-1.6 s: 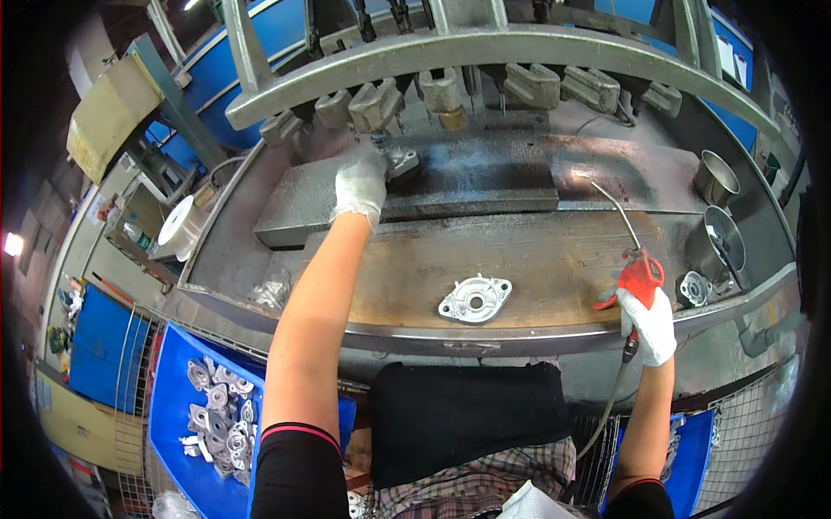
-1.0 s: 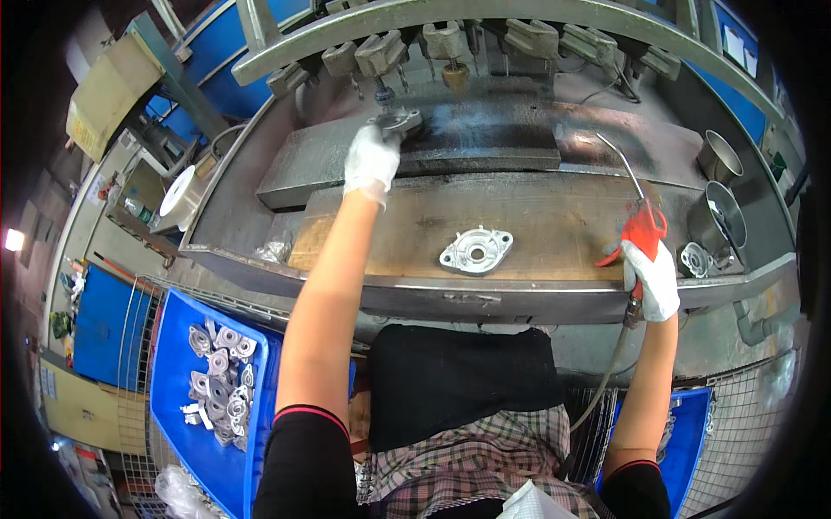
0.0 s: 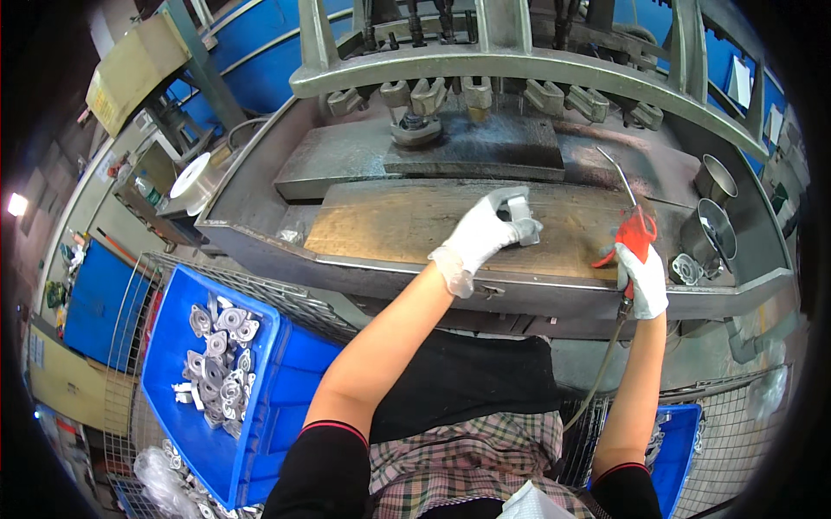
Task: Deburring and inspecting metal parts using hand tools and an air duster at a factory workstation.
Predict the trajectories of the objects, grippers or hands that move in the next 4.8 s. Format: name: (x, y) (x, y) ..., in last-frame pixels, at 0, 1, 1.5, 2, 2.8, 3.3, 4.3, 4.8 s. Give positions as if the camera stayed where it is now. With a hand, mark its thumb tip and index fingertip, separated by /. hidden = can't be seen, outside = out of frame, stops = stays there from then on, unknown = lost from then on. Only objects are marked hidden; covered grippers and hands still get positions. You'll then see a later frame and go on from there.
red air blow gun: (634, 235) (508, 362) (483, 353) (482, 354) (479, 354) (461, 331) (466, 329) (459, 333)
oval cast metal flange: (521, 221) (428, 332) stops
left hand: (532, 230)/(523, 197) (409, 320)/(422, 321) (414, 322)/(424, 320) (412, 321)/(425, 322) (413, 323)/(427, 324) (413, 324)/(432, 314) stops
right hand: (620, 246)/(615, 237) (507, 381)/(521, 375) (487, 371)/(499, 371) (488, 373)/(499, 373) (483, 372)/(495, 374) (464, 350)/(476, 352) stops

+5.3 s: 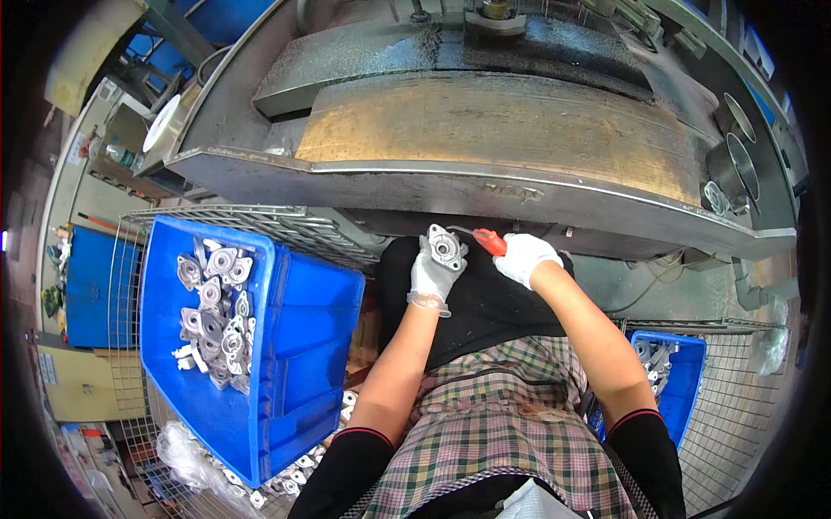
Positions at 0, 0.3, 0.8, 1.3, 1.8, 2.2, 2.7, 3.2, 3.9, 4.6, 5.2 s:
red air blow gun: (490, 241) (482, 245) (497, 274) (502, 271) (504, 276) (676, 271) (747, 318) stops
oval cast metal flange: (445, 247) (445, 247) (444, 246) (445, 246) (444, 247) (481, 249) (505, 123) (508, 119) (504, 117) (514, 124) (519, 125)
dark-handled brush: hidden hidden hidden hidden (740, 180) (740, 180) (740, 180) (740, 182) (757, 180) (742, 150) (637, 16)
left hand: (419, 236)/(447, 230) (420, 234)/(448, 227) (421, 237)/(446, 231) (417, 235)/(444, 230) (418, 235)/(442, 232) (453, 220)/(486, 214) (516, 142)/(513, 100) (516, 143)/(509, 99) (514, 142)/(506, 97) (523, 145)/(509, 106) (527, 142)/(515, 107)
right hand: (499, 260)/(506, 253) (491, 262)/(498, 255) (510, 290)/(518, 281) (514, 285)/(520, 279) (517, 290)/(522, 283) (654, 283)/(658, 267) (742, 310)/(748, 317) (743, 199)/(749, 184) (775, 198)/(775, 192) (776, 184)/(772, 172) (682, 33)/(673, 29)

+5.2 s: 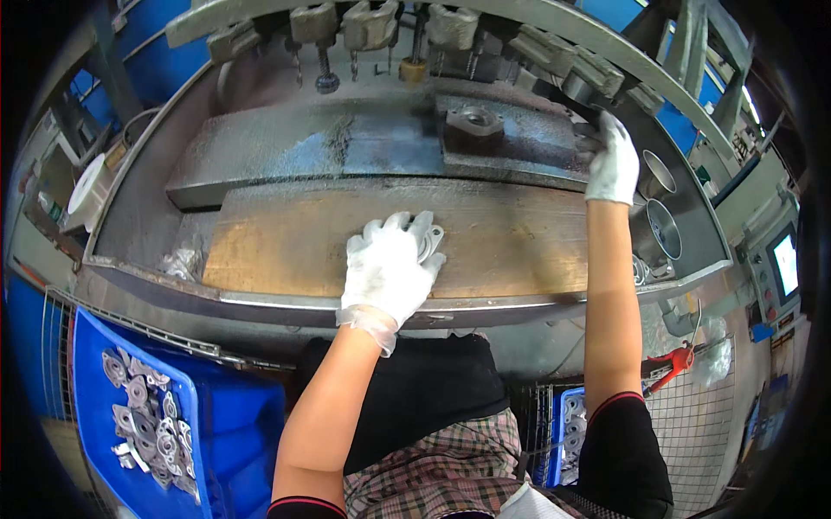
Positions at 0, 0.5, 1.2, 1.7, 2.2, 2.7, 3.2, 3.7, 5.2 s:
red air blow gun: (677, 361) (677, 361) (677, 361) (677, 361) (677, 361) (677, 361) (677, 361) (677, 361) (439, 386)
oval cast metal flange: (427, 240) (430, 238) (436, 236) (436, 238) (430, 237) (425, 237) (433, 186) (454, 187) (372, 355)
dark-handled brush: (561, 97) (529, 111) (473, 135) (420, 134) (333, 129) (565, 167) (665, 247) (663, 240) (663, 240)
left hand: (435, 258)/(423, 220) (436, 258)/(423, 218) (440, 256)/(426, 218) (440, 255)/(426, 220) (435, 253)/(419, 234) (436, 259)/(419, 214) (433, 213)/(416, 154) (468, 209)/(456, 149) (348, 338)/(371, 338)
right hand: (609, 114)/(599, 108) (556, 125)/(551, 121) (499, 132)/(495, 128) (451, 131)/(449, 133) (334, 140)/(346, 136) (580, 193)/(577, 177) (684, 272)/(691, 260) (711, 314)/(715, 299) (443, 399)/(452, 384)

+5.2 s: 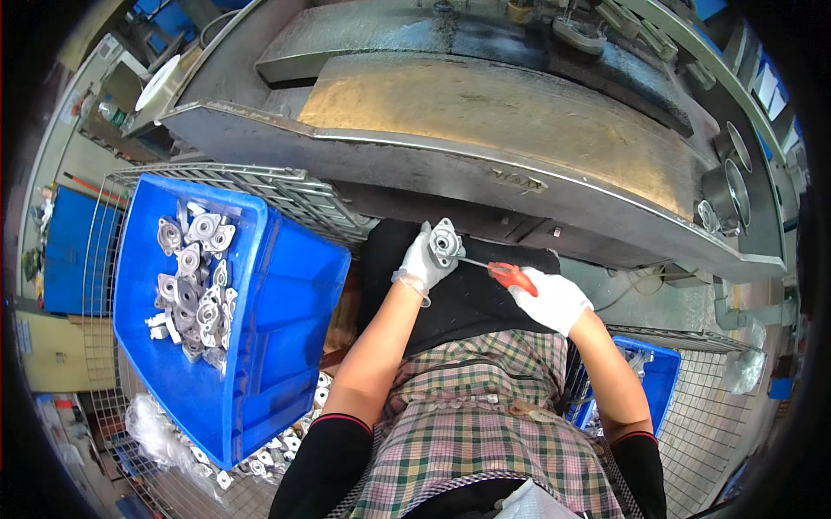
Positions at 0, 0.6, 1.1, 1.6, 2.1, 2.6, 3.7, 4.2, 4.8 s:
red air blow gun: (510, 276) (488, 266) (501, 266) (500, 266) (490, 263) (487, 237) hidden (486, 243) (713, 285)
left hand: (423, 222)/(447, 225) (420, 222)/(445, 223) (421, 227)/(444, 225) (418, 224)/(444, 224) (420, 225)/(443, 224) (423, 227)/(443, 226) (421, 226)/(442, 226) (427, 226)/(449, 230) (427, 218)/(465, 226)
right hand: (512, 290)/(522, 280) (497, 281)/(508, 272) (507, 280)/(520, 274) (505, 280)/(517, 274) (496, 278)/(508, 272) (492, 249)/(504, 247) unknown

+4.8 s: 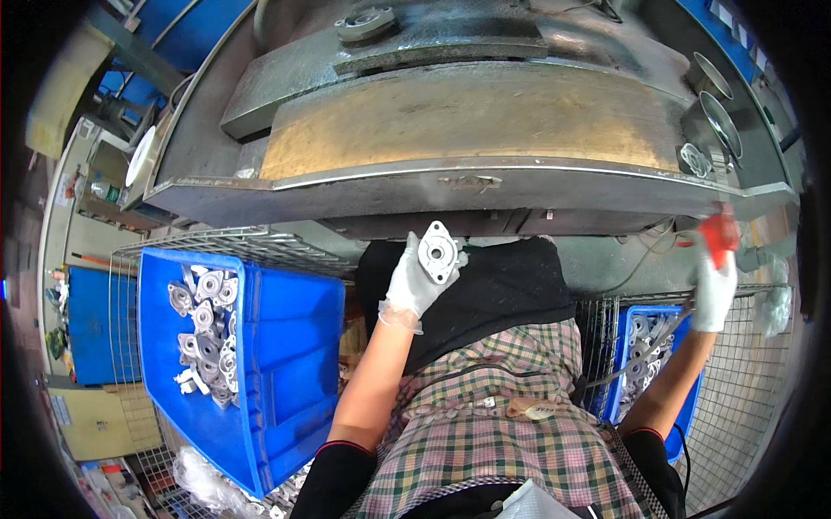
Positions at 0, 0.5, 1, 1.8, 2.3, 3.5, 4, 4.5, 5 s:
red air blow gun: (718, 234) (748, 281) stops
oval cast metal flange: (438, 253) (539, 267) (632, 348) hidden hidden hidden hidden hidden hidden
oval cast metal flange: (365, 22) (365, 22) (365, 22) (365, 22) (381, 19) (517, 126) stops
oval cast metal flange: hidden hidden hidden hidden hidden (183, 290) (286, 111) (369, 24) (371, 23)
left hand: (407, 235)/(446, 234) (539, 291)/(541, 224) (577, 321)/(612, 280) (228, 294)/(228, 276) (297, 378)/(295, 356) (187, 301)/(180, 288) (271, 132)/(260, 118) (363, 33)/(352, 28) (344, 34)/(348, 32)
right hand: (697, 246)/(700, 235) (710, 285)/(722, 271) (637, 350)/(639, 334) (531, 145)/(521, 126) (403, 15)/(400, 2) (576, 132)/(567, 117) (601, 116)/(594, 106) stops

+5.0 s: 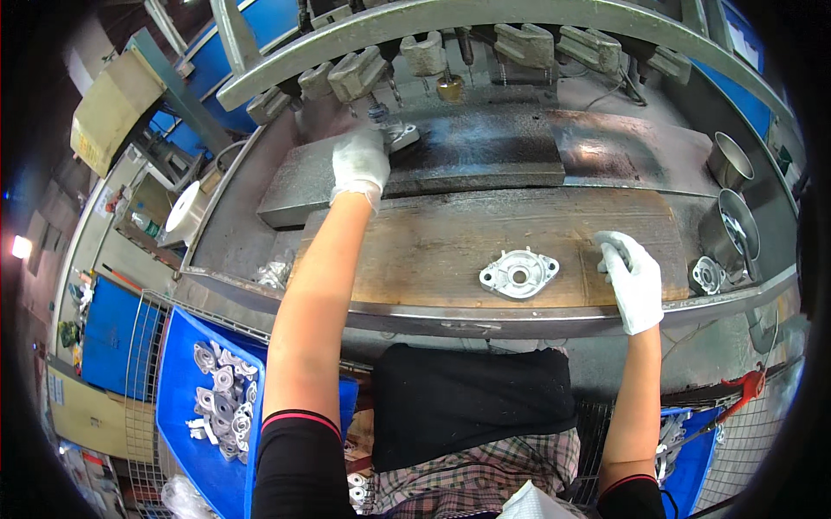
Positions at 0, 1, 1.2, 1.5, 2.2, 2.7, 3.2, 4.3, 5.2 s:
red air blow gun: (750, 384) (750, 384) (750, 384) (750, 384) (750, 384) (752, 368) (697, 370) (505, 383) (500, 381)
oval cast metal flange: (519, 274) (519, 274) (519, 274) (518, 270) (515, 337) (442, 365) stops
left hand: (372, 147)/(376, 144) (392, 144)/(381, 133) (456, 207)/(447, 179) (497, 297)/(489, 239) (493, 344)/(513, 297) (427, 344)/(440, 346) stops
right hand: (606, 249)/(601, 238) (610, 246)/(604, 233) (608, 243)/(603, 230) (584, 261)/(582, 249) (559, 362)/(565, 346) (757, 366)/(764, 365) (695, 386)/(685, 386) (505, 393)/(518, 396) (499, 392)/(512, 394)

